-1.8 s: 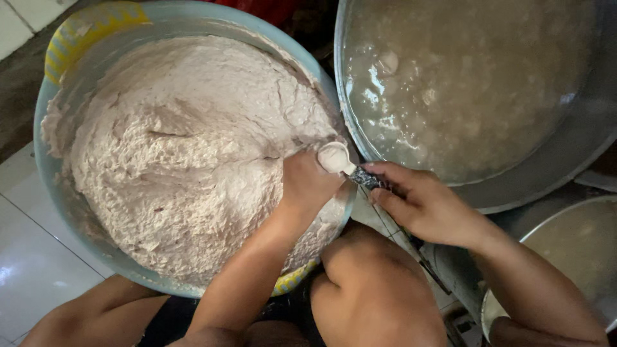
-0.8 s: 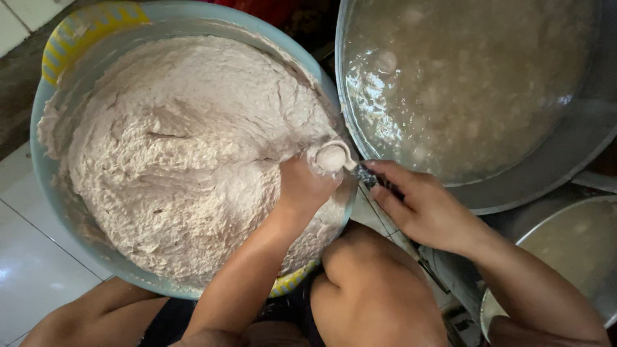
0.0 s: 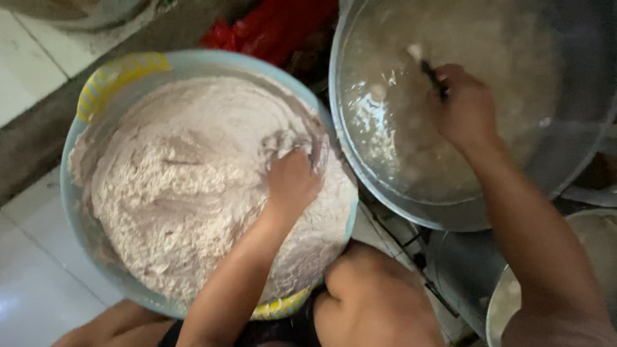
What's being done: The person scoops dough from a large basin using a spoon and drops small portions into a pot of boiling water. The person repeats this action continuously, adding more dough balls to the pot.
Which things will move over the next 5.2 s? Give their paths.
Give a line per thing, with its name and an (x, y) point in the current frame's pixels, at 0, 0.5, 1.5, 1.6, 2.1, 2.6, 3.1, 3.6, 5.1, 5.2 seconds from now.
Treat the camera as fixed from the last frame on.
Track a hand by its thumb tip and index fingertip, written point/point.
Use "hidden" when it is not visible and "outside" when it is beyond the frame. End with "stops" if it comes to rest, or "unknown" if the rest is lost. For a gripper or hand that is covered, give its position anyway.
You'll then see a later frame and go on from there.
small white scoop spoon with dark handle: (429, 71) (358, 177) (358, 174) (352, 183) (398, 91) (359, 182) (391, 105) (361, 182) (364, 196) (358, 199)
left hand: (327, 154)/(318, 140) (335, 165)/(327, 157) (336, 167)/(326, 152) (336, 170)/(329, 157) (343, 165)/(328, 156) (336, 174)/(329, 159) (347, 178)/(334, 172) (335, 175)/(324, 162) (339, 187)/(332, 170) (340, 187)/(333, 175)
right hand: (431, 89)/(440, 68) (374, 195)/(364, 170) (374, 191)/(363, 167) (367, 198)/(354, 175) (406, 107)/(402, 86) (373, 203)/(364, 177) (401, 124)/(397, 99) (379, 202)/(369, 178) (382, 213)/(371, 191) (380, 214)/(368, 194)

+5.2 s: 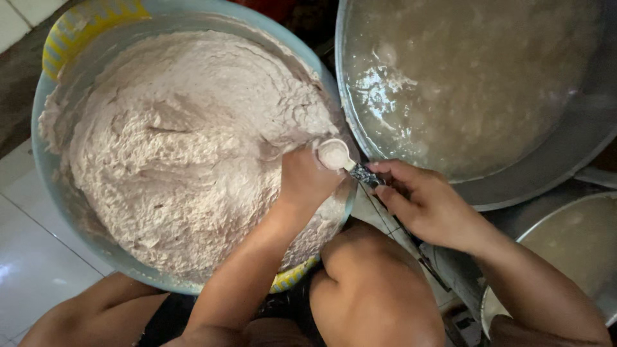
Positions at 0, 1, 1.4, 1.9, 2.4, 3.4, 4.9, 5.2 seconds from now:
small white scoop spoon with dark handle: (360, 173) (365, 181) (433, 134) (391, 182) (376, 191) (457, 143) (488, 135) (486, 135)
left hand: (341, 159)/(333, 146) (349, 168)/(341, 154) (348, 171)/(319, 172) (347, 174)/(339, 162) (338, 177)/(329, 174) (348, 168)/(339, 158) (202, 39)/(179, 66) (102, 65)/(38, 67)
right hand: (383, 188)/(371, 167) (381, 198)/(372, 171) (441, 163)/(431, 144) (411, 204)/(403, 179) (392, 209)/(380, 187) (463, 170)/(457, 161) (471, 144)/(475, 126) (467, 136)/(471, 122)

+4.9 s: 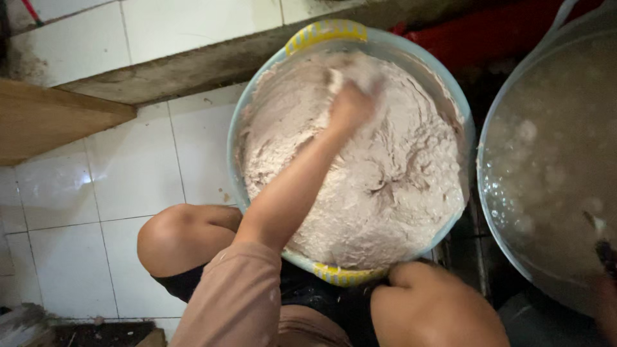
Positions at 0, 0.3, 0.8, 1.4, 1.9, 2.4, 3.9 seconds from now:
small white scoop spoon with dark handle: (604, 251) (602, 251) (597, 251) (545, 259) (461, 256) (557, 278) (471, 262)
left hand: (393, 67)/(358, 80) (341, 55)/(293, 45) (473, 231)/(447, 189) (454, 206)/(439, 203) (432, 234)/(420, 222) (441, 214)/(420, 210) (446, 237)/(441, 222)
right hand: (580, 251)/(589, 237) (578, 242)/(587, 232) (607, 278)/outside (547, 282)/(546, 263) (469, 279)/(471, 252) (557, 300)/(570, 282) (480, 290)/(486, 262)

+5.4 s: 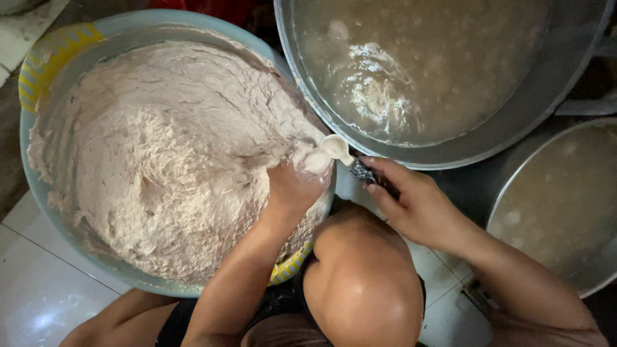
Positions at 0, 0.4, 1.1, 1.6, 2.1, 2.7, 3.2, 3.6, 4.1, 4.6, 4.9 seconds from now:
small white scoop spoon with dark handle: (359, 169) (362, 165) (362, 168) (375, 136) (450, 63) (351, 165) (393, 78) (377, 137) (353, 154) (411, 52) (361, 137)
left hand: (330, 158)/(316, 146) (333, 158)/(312, 148) (333, 159)/(321, 151) (323, 161)/(305, 161) (326, 141)/(318, 144) (326, 154)/(316, 150) (324, 144)/(307, 137) (324, 141)/(317, 141) (301, 149)/(293, 141) (302, 146)/(283, 147) (287, 133)/(282, 114)
right hand: (372, 190)/(366, 162) (382, 179)/(369, 157) (377, 188)/(369, 159) (394, 154)/(382, 131) (449, 89)/(451, 75) (368, 181)/(355, 161) (398, 97)/(400, 70) (398, 154)/(385, 140) (371, 168)/(355, 149) (420, 65)/(413, 46) (387, 145)/(377, 115)

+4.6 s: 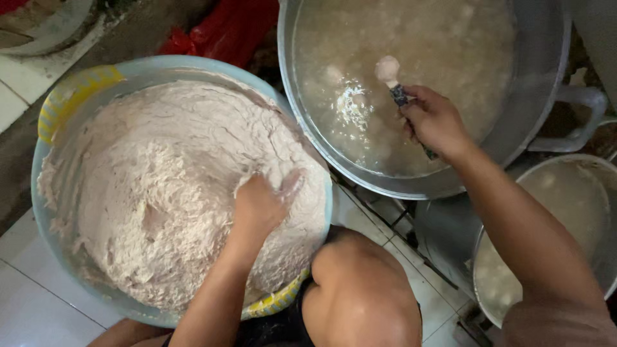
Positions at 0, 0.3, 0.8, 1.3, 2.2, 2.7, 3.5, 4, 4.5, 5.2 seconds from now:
small white scoop spoon with dark handle: (398, 94) (355, 170) (334, 190) (363, 134) (345, 184) (407, 78) (345, 184) (407, 123) (356, 181) (410, 108)
left hand: (299, 177)/(281, 177) (286, 165)/(281, 148) (315, 187)/(303, 174) (317, 173)/(298, 177) (319, 200)/(303, 188) (304, 170)/(281, 166) (322, 175)/(313, 164) (324, 173)/(298, 173) (326, 174)/(317, 176) (329, 179)/(312, 179)
right hand: (406, 106)/(400, 90) (379, 178)/(369, 151) (350, 210)/(336, 180) (373, 154)/(366, 124) (363, 196)/(349, 179) (410, 99)/(421, 77) (364, 202)/(351, 182) (415, 140)/(409, 125) (380, 197)/(367, 173) (417, 127)/(414, 105)

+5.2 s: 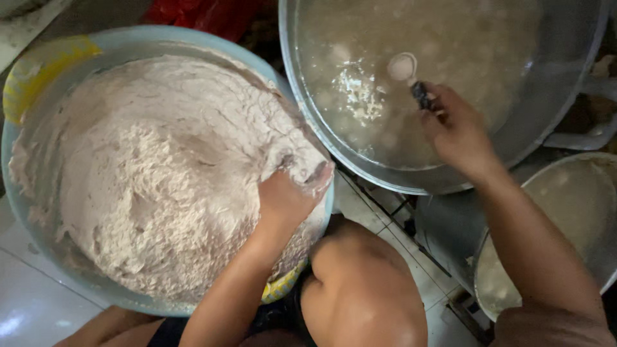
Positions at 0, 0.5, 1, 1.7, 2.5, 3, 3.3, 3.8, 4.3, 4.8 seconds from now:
small white scoop spoon with dark handle: (419, 93) (351, 181) (372, 129) (426, 47) (368, 126) (381, 128) (342, 179) (394, 75) (344, 169) (362, 109)
left hand: (329, 168)/(312, 166) (327, 171)/(317, 159) (316, 181)/(285, 189) (321, 154)/(304, 160) (322, 158)/(299, 156) (320, 154)/(309, 149) (325, 166)/(316, 154) (327, 161)/(307, 154) (316, 167)/(301, 149) (326, 168)/(301, 176)
right hand: (426, 113)/(424, 89) (365, 199)/(355, 170) (387, 144)/(375, 124) (429, 74)/(438, 53) (387, 140)/(374, 122) (401, 148)/(390, 130) (356, 193)/(347, 167) (402, 95)/(398, 67) (364, 192)/(355, 167) (373, 130)/(364, 110)

